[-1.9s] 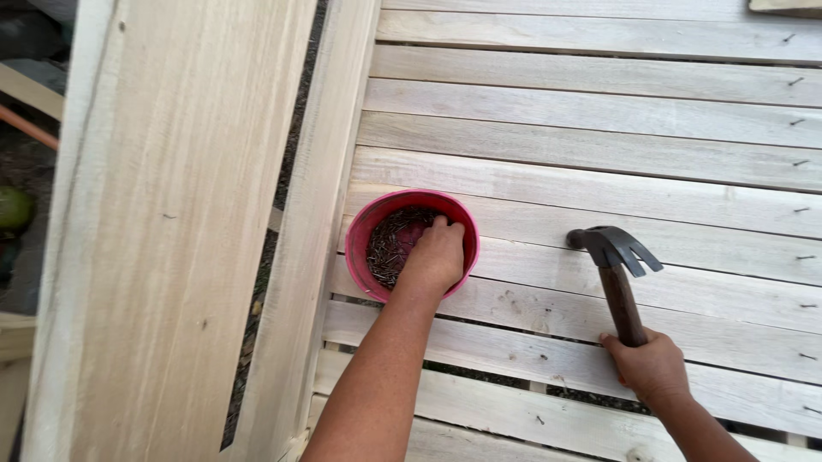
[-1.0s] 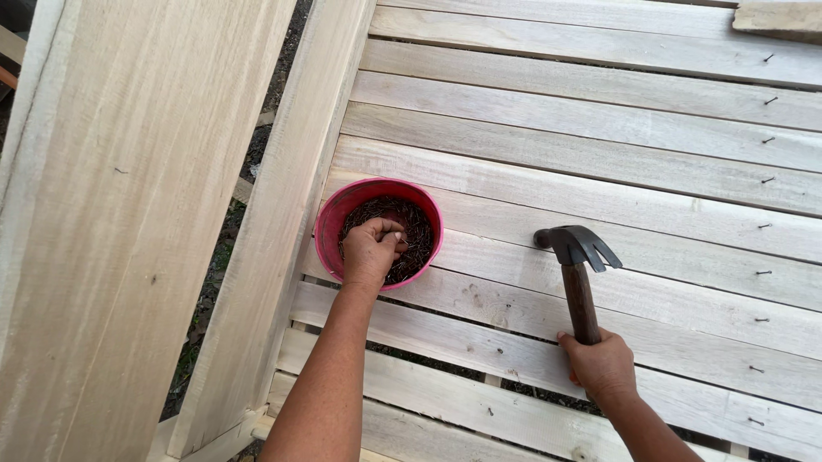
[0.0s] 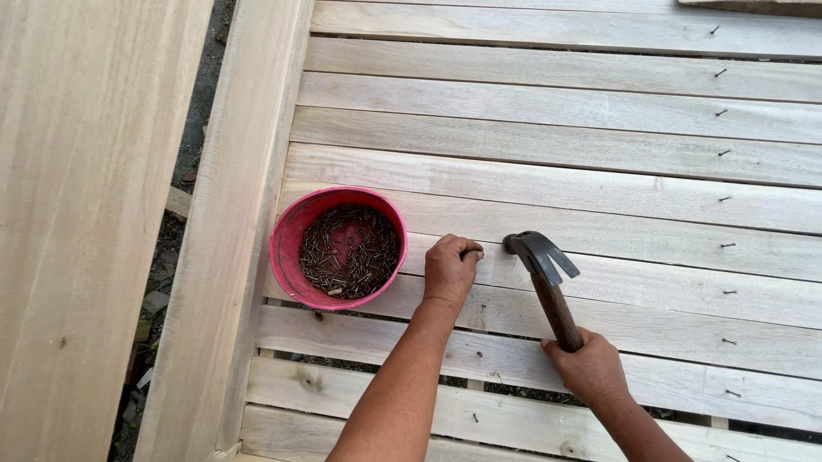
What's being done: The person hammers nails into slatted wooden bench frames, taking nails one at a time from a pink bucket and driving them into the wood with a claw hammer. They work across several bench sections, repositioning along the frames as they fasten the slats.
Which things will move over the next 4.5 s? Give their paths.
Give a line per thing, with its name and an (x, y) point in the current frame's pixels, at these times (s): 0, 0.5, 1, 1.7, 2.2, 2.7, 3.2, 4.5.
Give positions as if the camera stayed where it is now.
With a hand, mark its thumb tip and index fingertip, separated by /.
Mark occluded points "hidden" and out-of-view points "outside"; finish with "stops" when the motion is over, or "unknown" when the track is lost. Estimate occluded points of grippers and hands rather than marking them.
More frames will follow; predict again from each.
claw hammer: (546, 282) (548, 280) (547, 280) (550, 282) (560, 270) (543, 283) (558, 269) (548, 268)
left hand: (481, 251)/(480, 250) (489, 253)/(487, 253) (494, 252)/(493, 252) (495, 250)/(492, 251) (462, 260)/(466, 241) (473, 280)/(464, 267) (474, 260)/(487, 239) (459, 267)/(467, 244)

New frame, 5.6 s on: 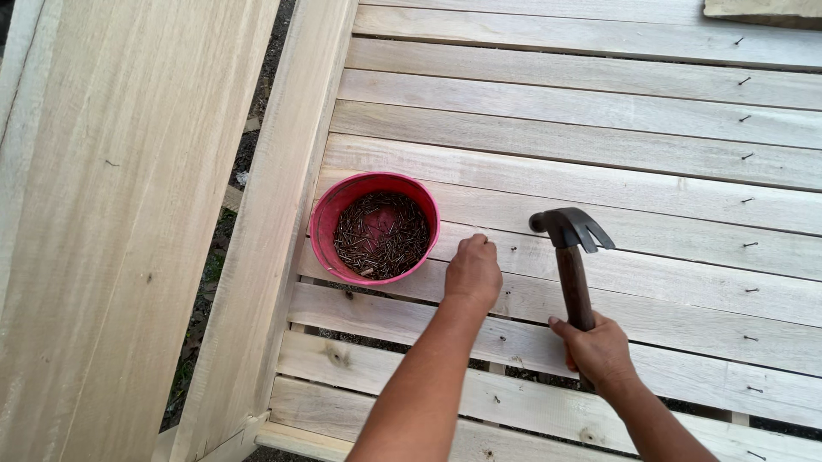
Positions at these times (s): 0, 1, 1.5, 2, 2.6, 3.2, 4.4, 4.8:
claw hammer: (572, 263) (579, 258) (580, 260) (578, 261) (572, 268) (570, 283) (572, 280) (568, 275)
small metal nail: hidden hidden (408, 241) (408, 223) (516, 203) (519, 215) stops
left hand: (488, 256)/(493, 246) (407, 257)/(395, 230) (403, 240)/(405, 234) (407, 220)/(408, 212) (510, 205)/(511, 203) (514, 226)/(513, 224) (519, 234)/(520, 229) (521, 234)/(520, 229)
right hand: (550, 324)/(566, 339) (563, 319)/(576, 338) (564, 319)/(577, 339) (561, 320)/(575, 340) (557, 327)/(569, 347) (554, 340)/(565, 360) (554, 337)/(567, 359) (550, 330)/(562, 351)

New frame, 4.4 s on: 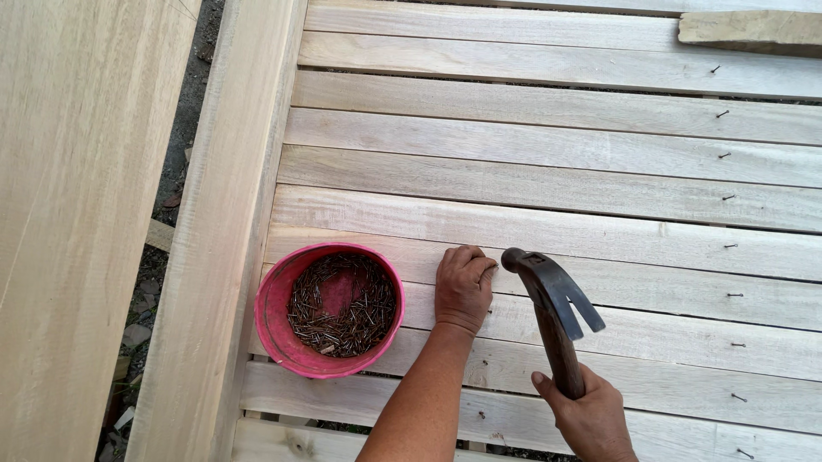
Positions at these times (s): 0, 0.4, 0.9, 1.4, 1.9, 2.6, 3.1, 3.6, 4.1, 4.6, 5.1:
claw hammer: (550, 312) (546, 308) (559, 293) (546, 287) (568, 284) (541, 300) (557, 245) (562, 248) (566, 255) (557, 250) (550, 247)
pink bucket of nails: (329, 309) (329, 309) (329, 309) (329, 309) (329, 309) (329, 309) (329, 309) (334, 236) (351, 235) stops
left hand: (494, 268)/(494, 264) (495, 268)/(494, 264) (479, 269)/(481, 263) (479, 272)/(480, 267) (479, 272)/(479, 268) (477, 269)/(478, 267) (381, 259)/(372, 257) (396, 223)/(367, 195) (408, 234)/(415, 227) (381, 234)/(380, 228) (383, 250)/(393, 245)
right hand: (534, 376)/(549, 397) (530, 370)/(544, 389) (536, 360)/(554, 385) (532, 359)/(548, 384) (536, 355)/(550, 381) (527, 368)/(542, 384) (537, 304)/(550, 324) (542, 312)/(553, 332) (547, 317)/(558, 339) (539, 314)/(549, 333) (532, 312)/(542, 332)

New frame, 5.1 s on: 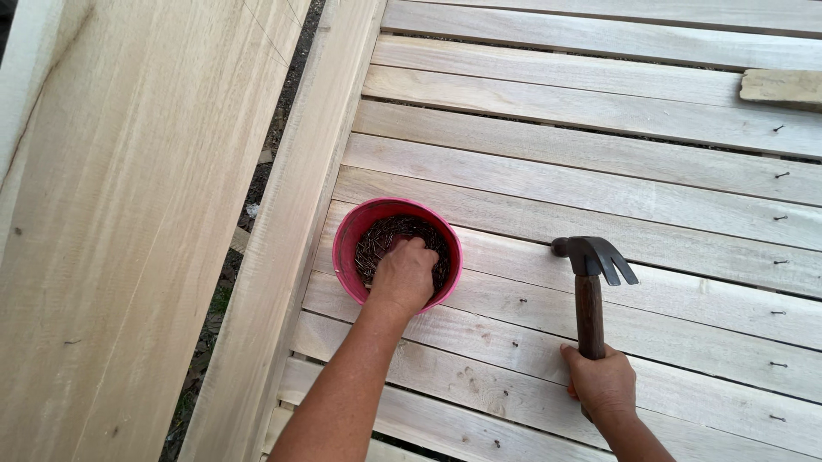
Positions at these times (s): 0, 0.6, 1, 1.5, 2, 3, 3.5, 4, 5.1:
claw hammer: (588, 286) (586, 293) (584, 300) (584, 303) (577, 312) (608, 321) (588, 321) (568, 314) (575, 300)
pink bucket of nails: (397, 255) (397, 255) (397, 255) (397, 255) (397, 255) (397, 255) (397, 255) (397, 255) (397, 238)
small metal nail: hidden (490, 226) (527, 256) (533, 262) stops
left hand: (421, 269)/(432, 265) (478, 226)/(479, 212) (521, 257)/(521, 255) (527, 267)/(526, 266) (530, 274)/(528, 271) (495, 282)/(500, 278) (495, 280)/(500, 280) (499, 279)/(502, 278) (437, 238)/(432, 215)
right hand: (563, 348)/(571, 371) (561, 352)/(569, 375) (560, 357)/(566, 381) (558, 363)/(565, 385) (560, 373)/(570, 394) (561, 366)/(576, 389) (548, 375)/(563, 397) (553, 372)/(564, 389) (555, 361)/(565, 382)

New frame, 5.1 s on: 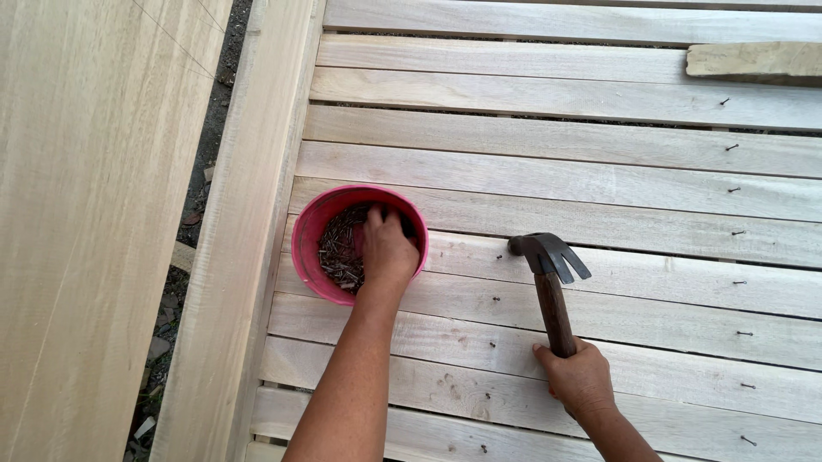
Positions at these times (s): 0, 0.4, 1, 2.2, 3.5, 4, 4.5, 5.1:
claw hammer: (548, 285) (548, 284) (550, 286) (552, 267) (551, 269) (553, 266) (552, 263) (550, 256)
small metal nail: hidden hidden (388, 245) (500, 217) stops
left hand: (406, 238)/(398, 215) (410, 242)/(412, 231) (400, 248)/(397, 219) (499, 220)/(495, 221) (505, 227)/(502, 223) (503, 227)/(501, 223) (502, 226)/(500, 223) (482, 233)/(486, 218)
right hand: (536, 348)/(547, 368) (535, 349)/(546, 369) (535, 350)/(547, 372) (543, 329)/(554, 348) (543, 330)/(557, 343) (543, 329)/(557, 342) (542, 326)/(556, 341) (538, 324)/(555, 341)

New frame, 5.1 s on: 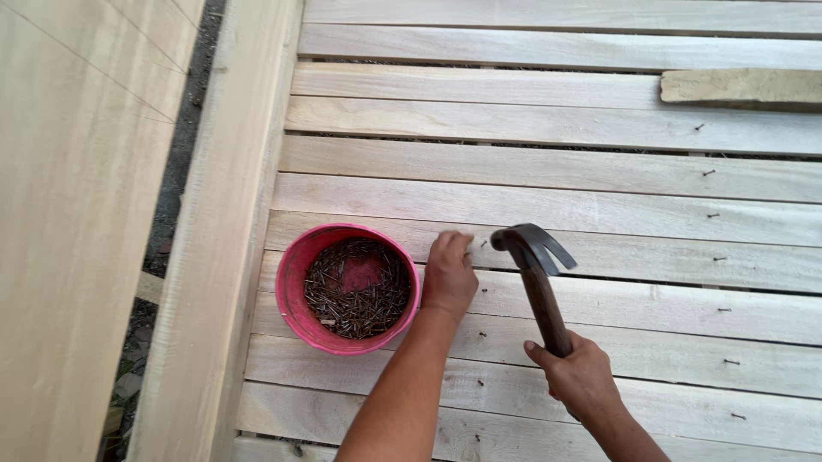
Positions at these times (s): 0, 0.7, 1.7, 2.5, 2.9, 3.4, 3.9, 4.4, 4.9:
claw hammer: (536, 278) (531, 255) (548, 261) (542, 263) (542, 264) (544, 264) (543, 271) (552, 243) (551, 262)
small metal nail: hidden hidden hidden hidden (392, 272) (386, 255) (457, 209) (477, 214) (490, 224)
left hand: (467, 256)/(470, 241) (469, 276)/(464, 257) (477, 260)/(476, 257) (397, 273)/(401, 261) (393, 269)/(392, 266) (381, 251)/(380, 248) (455, 206)/(460, 200) (475, 211)/(477, 211) (487, 224)/(486, 224)
right hand: (526, 348)/(544, 365) (521, 323)/(541, 342) (532, 328)/(547, 342) (530, 327)/(543, 345) (529, 327)/(543, 346) (531, 329)/(544, 347) (529, 334)/(543, 354) (538, 306)/(554, 326) (535, 322)/(550, 345)

